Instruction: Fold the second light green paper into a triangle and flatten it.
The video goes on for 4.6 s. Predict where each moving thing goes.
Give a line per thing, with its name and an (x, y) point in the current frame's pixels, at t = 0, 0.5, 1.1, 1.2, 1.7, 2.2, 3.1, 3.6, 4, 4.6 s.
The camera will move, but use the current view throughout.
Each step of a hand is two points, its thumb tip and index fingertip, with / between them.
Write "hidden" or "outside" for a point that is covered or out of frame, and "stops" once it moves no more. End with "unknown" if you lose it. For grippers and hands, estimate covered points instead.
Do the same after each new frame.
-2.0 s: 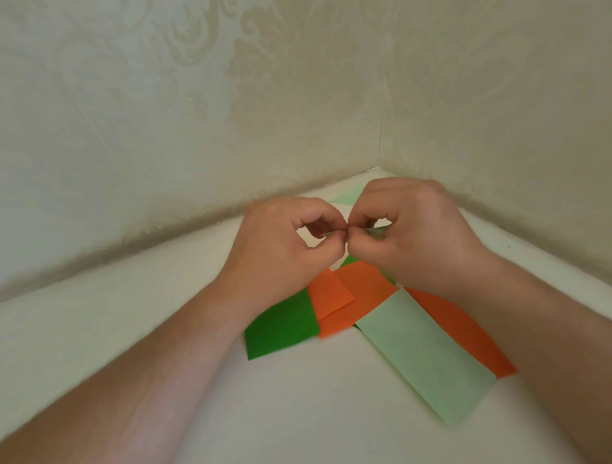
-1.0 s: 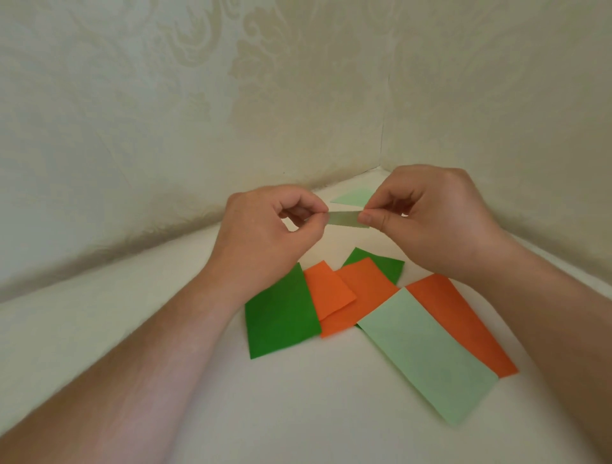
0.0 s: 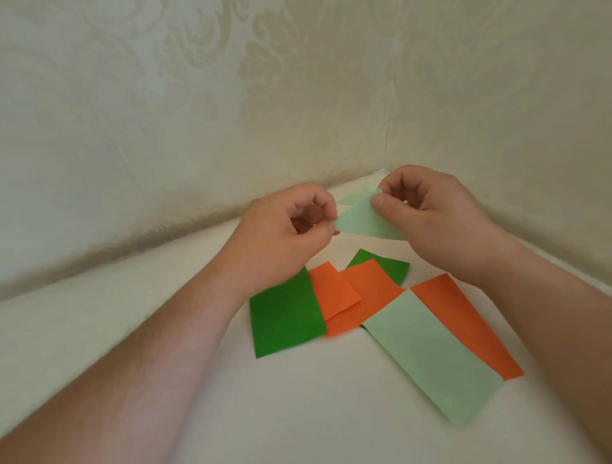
light green paper triangle: (367, 219) (353, 222) (353, 230) (352, 230) (343, 218) (352, 228) (352, 209) (347, 225) (326, 230) (372, 199)
left hand: (332, 228)/(337, 222) (341, 218)/(343, 217) (340, 225)/(344, 224) (339, 223)/(342, 224) (322, 212)/(325, 216) (334, 221)/(339, 221) (342, 215)/(346, 196) (337, 206)/(344, 205) (338, 216)/(343, 218) (299, 191)/(311, 187)
right hand: (374, 196)/(381, 205) (355, 220)/(355, 208) (357, 222)/(355, 225) (363, 221)/(360, 225) (392, 212)/(394, 220) (365, 224)/(354, 210) (365, 206)/(367, 208) (363, 212)/(359, 203) (360, 217)/(362, 228) (423, 184)/(431, 191)

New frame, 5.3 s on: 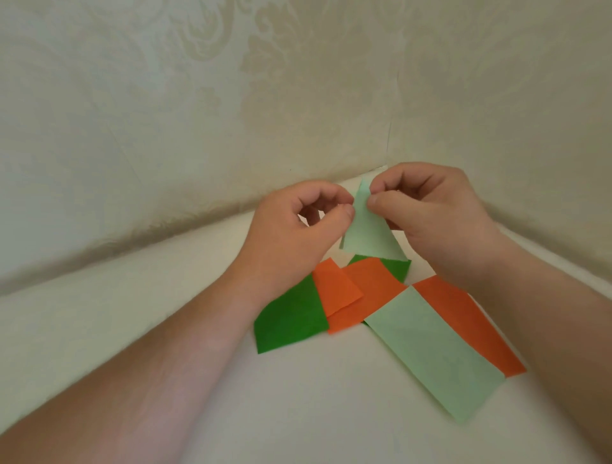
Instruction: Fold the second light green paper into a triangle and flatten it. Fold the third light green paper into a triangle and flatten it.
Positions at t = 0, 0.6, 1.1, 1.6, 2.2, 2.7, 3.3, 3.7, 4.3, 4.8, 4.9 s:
light green paper triangle: (369, 232) (315, 186) (347, 211) (354, 209) (338, 186) (354, 217) (369, 211) (391, 208) (388, 205) (379, 209) (381, 208)
left hand: (349, 209)/(355, 209) (278, 171)/(281, 171) (323, 192)/(332, 197) (335, 203)/(339, 204) (330, 203)/(329, 187) (348, 224)/(331, 225) (333, 219)/(331, 209) (336, 226)/(342, 227) (345, 246)/(346, 246) (429, 346)/(419, 280) (426, 339)/(413, 282)
right hand: (364, 198)/(369, 202) (388, 213)/(390, 218) (362, 210)/(358, 210) (379, 206)/(371, 208) (379, 200)/(379, 206) (367, 228)/(382, 231) (396, 216)/(395, 221) (423, 210)/(417, 212) (396, 218)/(383, 216) (388, 199)/(379, 202) (375, 214)/(371, 225)

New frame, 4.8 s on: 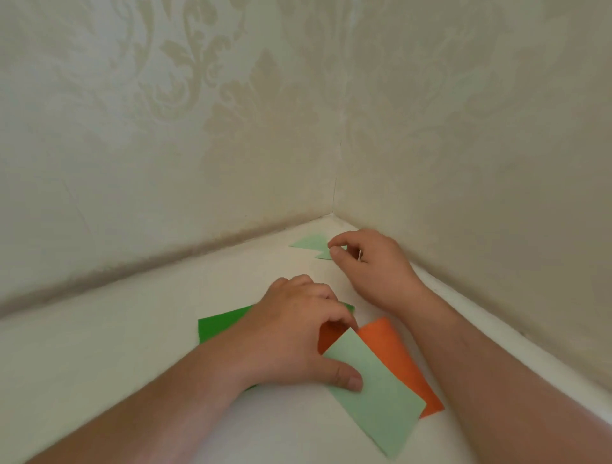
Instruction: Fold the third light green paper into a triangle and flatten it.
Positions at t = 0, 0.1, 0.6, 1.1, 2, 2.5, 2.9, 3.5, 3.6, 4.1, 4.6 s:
light green paper triangle: (326, 256) (328, 256) (336, 256) (347, 256) (347, 256) hidden hidden hidden hidden hidden hidden
light green paper sheet: (375, 390) (371, 383) (301, 258) (301, 251) (289, 253) (295, 255) (284, 253) (298, 258) (301, 260) (301, 258) (303, 280)
left hand: (368, 383)/(360, 321) (365, 377)/(355, 323) (288, 249)/(289, 242) (280, 256)/(289, 245) (272, 257)/(290, 232) (293, 267)/(299, 249) (280, 249)/(266, 220) (281, 261)/(285, 236) (283, 263)/(287, 236) (282, 259)/(282, 231) (297, 259)/(304, 232)
right hand: (334, 247)/(326, 250) (322, 261)/(319, 271) (363, 211)/(323, 235) (318, 261)/(316, 254) (316, 264)/(310, 259) (309, 265)/(308, 264) (305, 269)/(304, 275) (324, 254)/(325, 247) (324, 250)/(327, 241) (325, 247)/(328, 239) (314, 261)/(317, 226)

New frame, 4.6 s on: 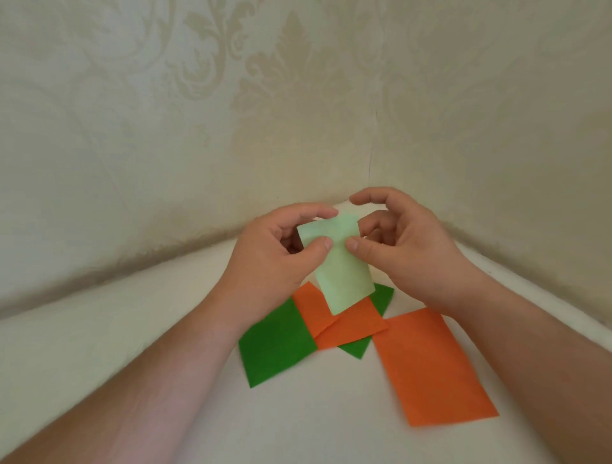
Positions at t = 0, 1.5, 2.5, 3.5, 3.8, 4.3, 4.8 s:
light green paper sheet: (338, 260) (328, 232) (336, 253) (340, 258) (335, 262) (335, 264) (338, 266)
left hand: (330, 239)/(337, 210) (317, 239)/(317, 216) (330, 240)/(341, 224) (334, 246)/(342, 235) (330, 250)/(341, 237) (328, 250)/(339, 239) (337, 248)/(342, 242)
right hand: (349, 241)/(352, 203) (347, 243)/(345, 235) (341, 254)/(357, 238) (340, 258)/(348, 221) (335, 262)/(344, 228) (344, 253)/(344, 225) (346, 253)/(344, 225)

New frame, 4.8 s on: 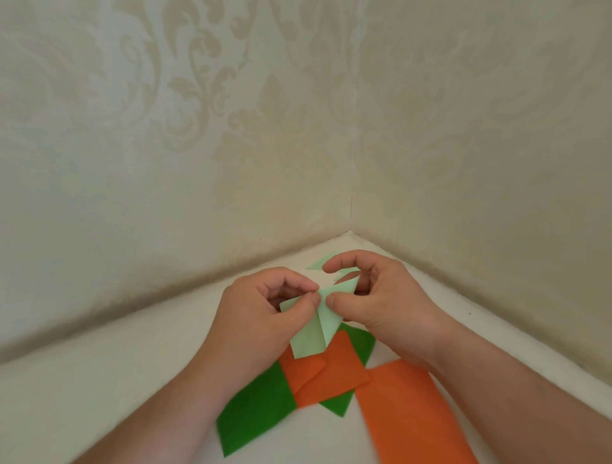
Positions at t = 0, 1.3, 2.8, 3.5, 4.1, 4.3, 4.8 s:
light green paper sheet: (318, 315) (310, 296) (300, 309) (301, 310) (299, 308) (304, 309) (304, 306)
left hand: (317, 296)/(321, 291) (305, 284)/(300, 262) (293, 293)/(290, 286) (299, 293)/(297, 288) (295, 291)/(294, 287) (297, 291)/(297, 288) (299, 291)/(301, 283)
right hand: (326, 300)/(323, 272) (321, 291)/(332, 298) (316, 296)/(323, 306) (318, 293)/(329, 300) (323, 285)/(333, 289) (328, 283)/(343, 288) (328, 275)/(335, 283)

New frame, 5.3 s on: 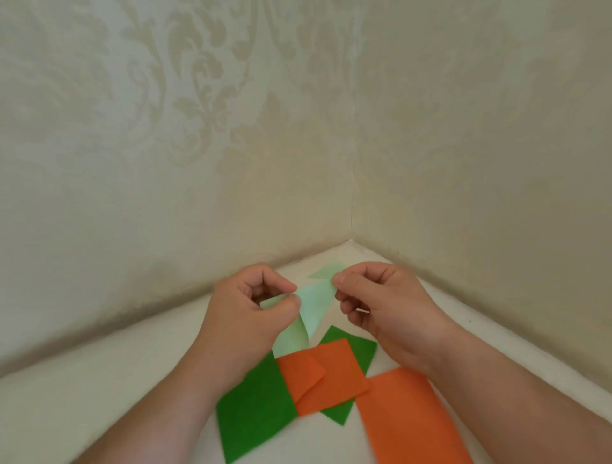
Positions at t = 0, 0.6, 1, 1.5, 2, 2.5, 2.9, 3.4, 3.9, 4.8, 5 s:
light green paper sheet: (301, 314) (310, 309) (310, 306) (306, 301) (302, 297) (302, 299) (306, 308) (309, 313) (311, 311) (314, 307) (305, 293)
left hand: (303, 296)/(297, 291) (300, 296)/(296, 293) (302, 292)/(296, 288) (298, 286)/(292, 282) (296, 282)/(287, 277) (296, 286)/(288, 280) (299, 292)/(298, 283) (305, 297)/(308, 292) (305, 294)/(303, 290) (305, 294)/(305, 282) (294, 283)/(291, 270)
right hand: (331, 281)/(337, 289) (322, 296)/(331, 305) (320, 300)/(330, 310) (315, 304)/(325, 316) (314, 316)/(318, 324) (313, 307)/(319, 315) (318, 298)/(333, 306) (339, 276)/(351, 290) (318, 306)/(336, 322) (317, 306)/(332, 319) (321, 303)/(328, 295)

